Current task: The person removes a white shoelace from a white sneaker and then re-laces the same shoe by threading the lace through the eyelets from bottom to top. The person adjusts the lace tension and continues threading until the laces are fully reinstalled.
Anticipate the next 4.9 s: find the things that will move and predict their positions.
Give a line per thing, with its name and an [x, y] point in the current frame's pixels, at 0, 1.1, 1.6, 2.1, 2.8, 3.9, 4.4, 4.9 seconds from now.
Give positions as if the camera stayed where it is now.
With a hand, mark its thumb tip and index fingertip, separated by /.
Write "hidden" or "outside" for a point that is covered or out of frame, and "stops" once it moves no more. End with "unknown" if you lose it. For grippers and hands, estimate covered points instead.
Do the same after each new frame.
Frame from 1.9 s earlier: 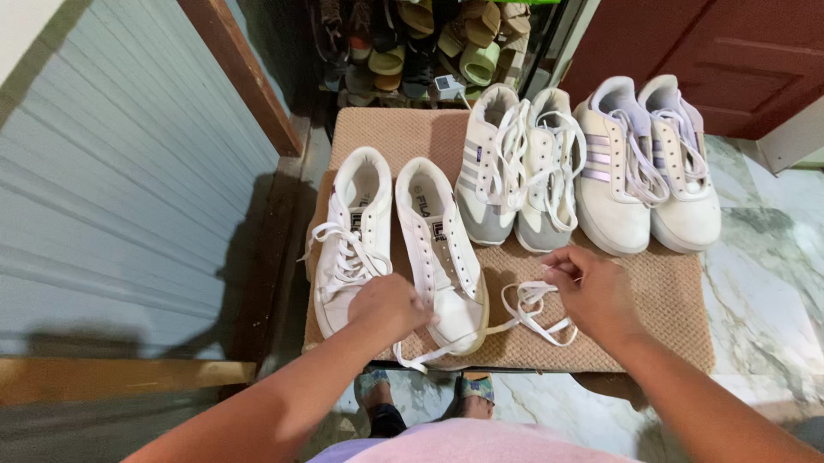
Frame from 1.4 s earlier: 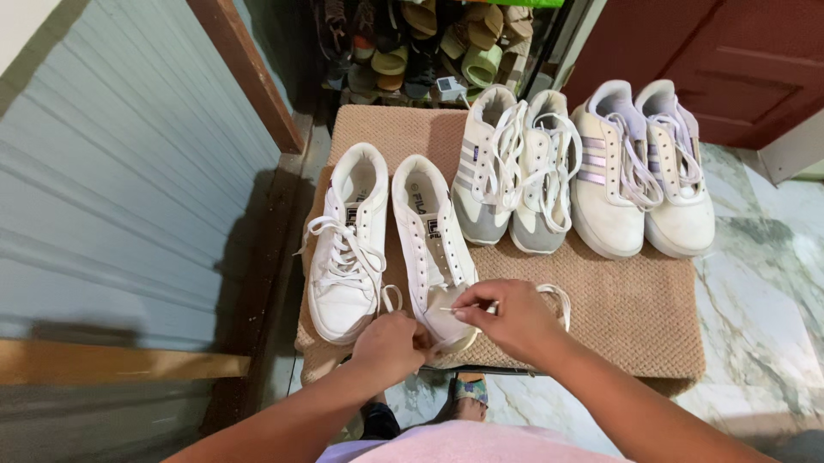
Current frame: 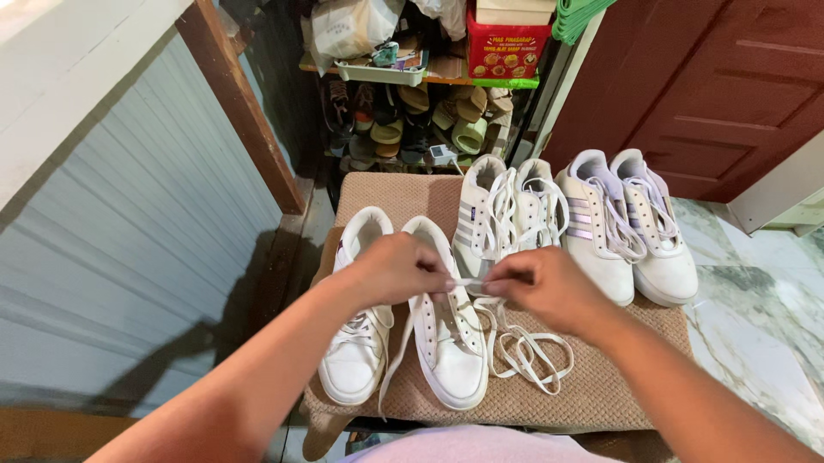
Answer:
white shoelace: [502, 332] [509, 321] [498, 317] [495, 322] [499, 274] [476, 273] [473, 245] [479, 246]
left hand: [452, 286]/[445, 291] [407, 261]/[406, 259] [438, 234]/[434, 222] [438, 208]/[438, 193] [373, 276]/[374, 268] [502, 232]/[472, 228] [484, 235]/[444, 261] [491, 255]/[503, 227]
right hand: [487, 295]/[487, 299] [496, 270]/[493, 269] [468, 240]/[465, 233] [453, 231]/[445, 221] [521, 221]/[517, 216] [481, 190]/[483, 192] [492, 159]/[481, 146] [482, 173]/[476, 166]

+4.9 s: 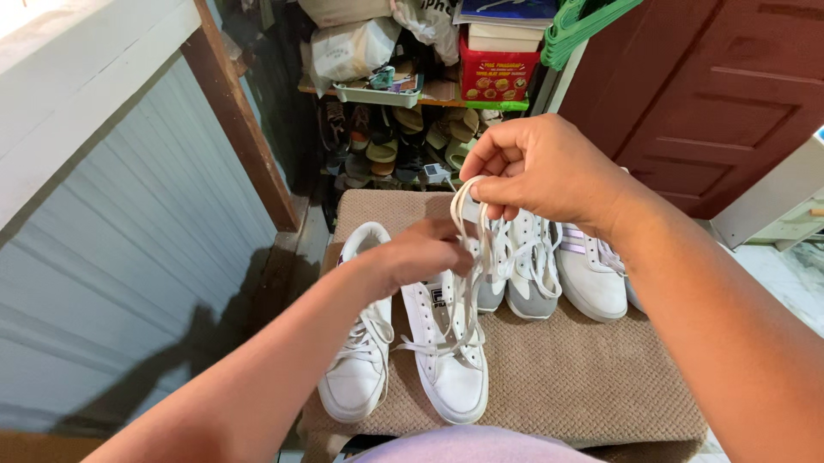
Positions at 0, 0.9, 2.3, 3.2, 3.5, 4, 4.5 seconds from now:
white Fila sneaker: [445, 334] [445, 334] [445, 334] [445, 334] [445, 334] [445, 334] [429, 324]
white Fila sneaker: [360, 332] [360, 332] [360, 332] [360, 332] [360, 332] [360, 332] [350, 319]
white shoelace: [471, 257] [484, 212] [451, 211] [425, 281] [429, 295] stops
left hand: [482, 265]/[493, 239] [433, 210]/[431, 204] [444, 207]/[443, 235] [425, 259]/[418, 262] [422, 256]/[413, 258] [403, 288]/[399, 294] [356, 276]/[322, 258]
right hand: [473, 189]/[467, 182] [595, 243]/[588, 233] [461, 202]/[460, 196] [441, 333]/[440, 322] [444, 362]/[437, 347] [449, 319]/[443, 291] [449, 319]/[429, 287]

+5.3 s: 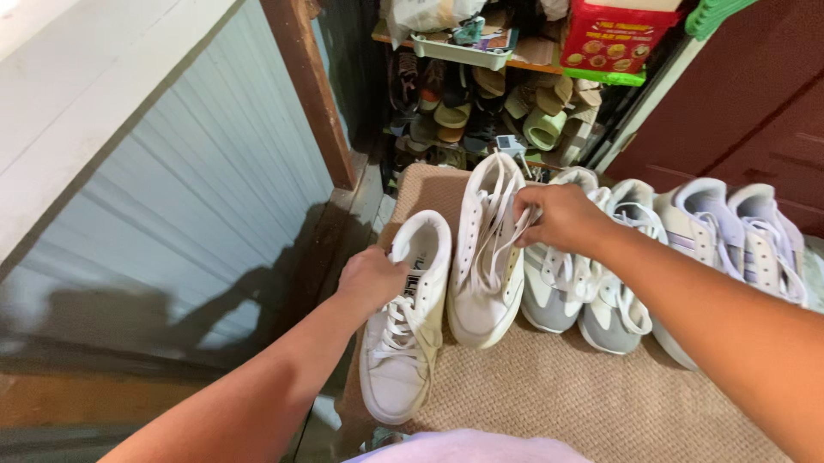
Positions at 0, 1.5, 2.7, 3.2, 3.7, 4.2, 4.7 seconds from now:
white Fila sneaker: [487, 252] [468, 249] stops
white shoelace: [402, 324] [394, 342] [389, 341] [388, 338] [390, 337] [394, 344] [395, 344]
left hand: [404, 266]/[386, 265] [397, 307]/[403, 294] [400, 312]/[398, 306] [404, 304]/[401, 298] [399, 304]/[393, 300] [412, 312]/[412, 301] [407, 310]/[405, 305]
right hand: [519, 247]/[522, 222] [421, 322]/[425, 312] [419, 313]/[418, 301] [413, 319]/[414, 309] [423, 316]/[427, 315] [432, 322]/[440, 313] [423, 314]/[429, 307]

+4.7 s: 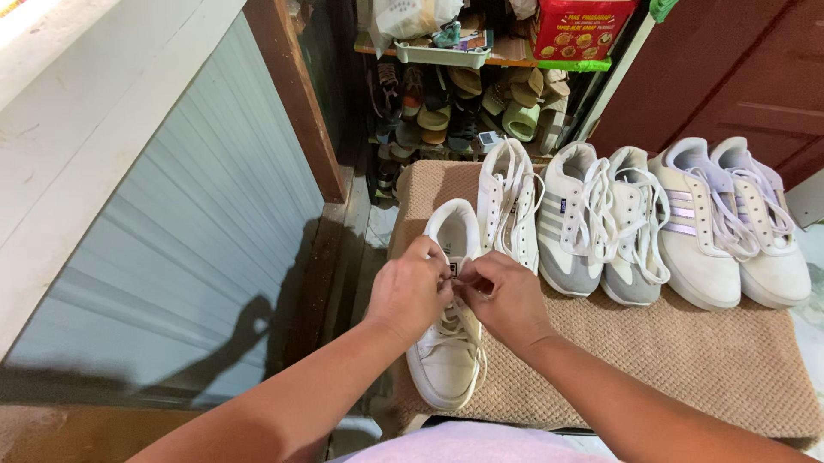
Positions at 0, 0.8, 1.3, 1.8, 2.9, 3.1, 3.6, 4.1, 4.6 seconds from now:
white shoelace: [453, 310] [452, 300] [450, 292] [454, 299] [457, 313] [458, 309] [457, 301] [465, 289] [464, 287]
left hand: [445, 286]/[441, 282] [436, 284]/[429, 280] [414, 262]/[414, 258] [402, 273]/[409, 257] [442, 294]/[442, 279] [445, 291]/[447, 282] [431, 278]/[432, 275] [452, 287]/[448, 274] [429, 242]/[433, 248]
right hand: [460, 288]/[465, 281] [470, 287]/[476, 283] [479, 298]/[494, 294] [529, 307]/[517, 278] [467, 298]/[467, 288] [462, 297]/[468, 287] [466, 287]/[472, 287] [486, 254]/[482, 237] [515, 215]/[513, 196]

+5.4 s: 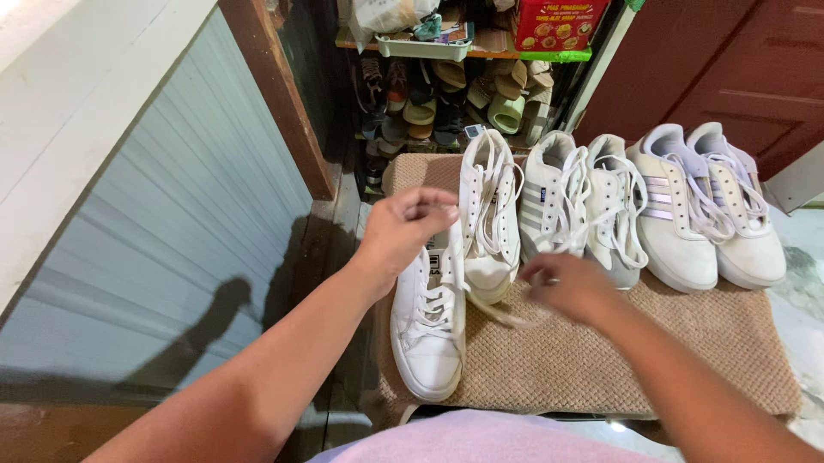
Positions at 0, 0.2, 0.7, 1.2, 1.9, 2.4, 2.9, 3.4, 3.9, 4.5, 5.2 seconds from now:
white shoelace: [452, 293] [448, 288] [460, 268] [441, 285] [441, 274] [407, 281] [443, 303] [445, 306] [436, 311] stops
left hand: [454, 217]/[454, 206] [473, 218]/[476, 206] [443, 239]/[440, 231] [414, 233]/[405, 239] [456, 244]/[443, 245] [316, 288]/[312, 299] [437, 293]/[437, 287] [441, 294]/[435, 290] [439, 300]/[432, 292] [450, 292]/[441, 287] [445, 294]/[439, 289]
right hand: [521, 295]/[523, 276] [461, 318]/[468, 298] [507, 187]/[497, 212] [459, 261]/[466, 257] [465, 213]/[469, 189] [471, 282]/[477, 274] [457, 295]/[459, 279] [446, 304]/[461, 281] [454, 295]/[459, 281] [461, 296]/[464, 285] [452, 302]/[469, 284]

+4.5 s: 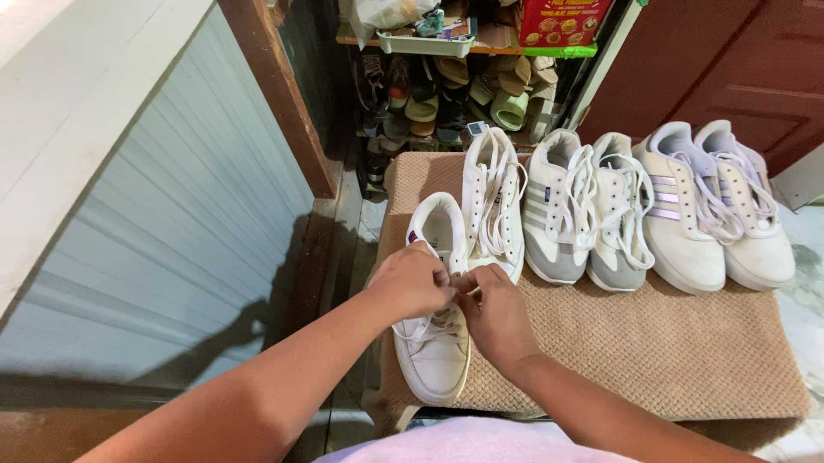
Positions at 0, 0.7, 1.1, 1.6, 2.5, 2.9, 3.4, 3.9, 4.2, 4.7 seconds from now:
left hand: [451, 294]/[442, 289] [446, 297]/[440, 291] [442, 296]/[435, 292] [452, 277]/[437, 288] [447, 307]/[445, 301] [450, 291]/[445, 294] [455, 292]/[447, 296] [445, 297]/[439, 287] [458, 299]/[454, 291] [465, 286]/[452, 301]
right hand: [462, 299]/[465, 287] [453, 304]/[470, 286] [451, 295]/[463, 285] [466, 302]/[470, 289] [452, 281]/[451, 292] [463, 293]/[456, 296] [478, 283]/[468, 297] [448, 281]/[443, 289] [451, 284]/[444, 285] [483, 300]/[472, 303]

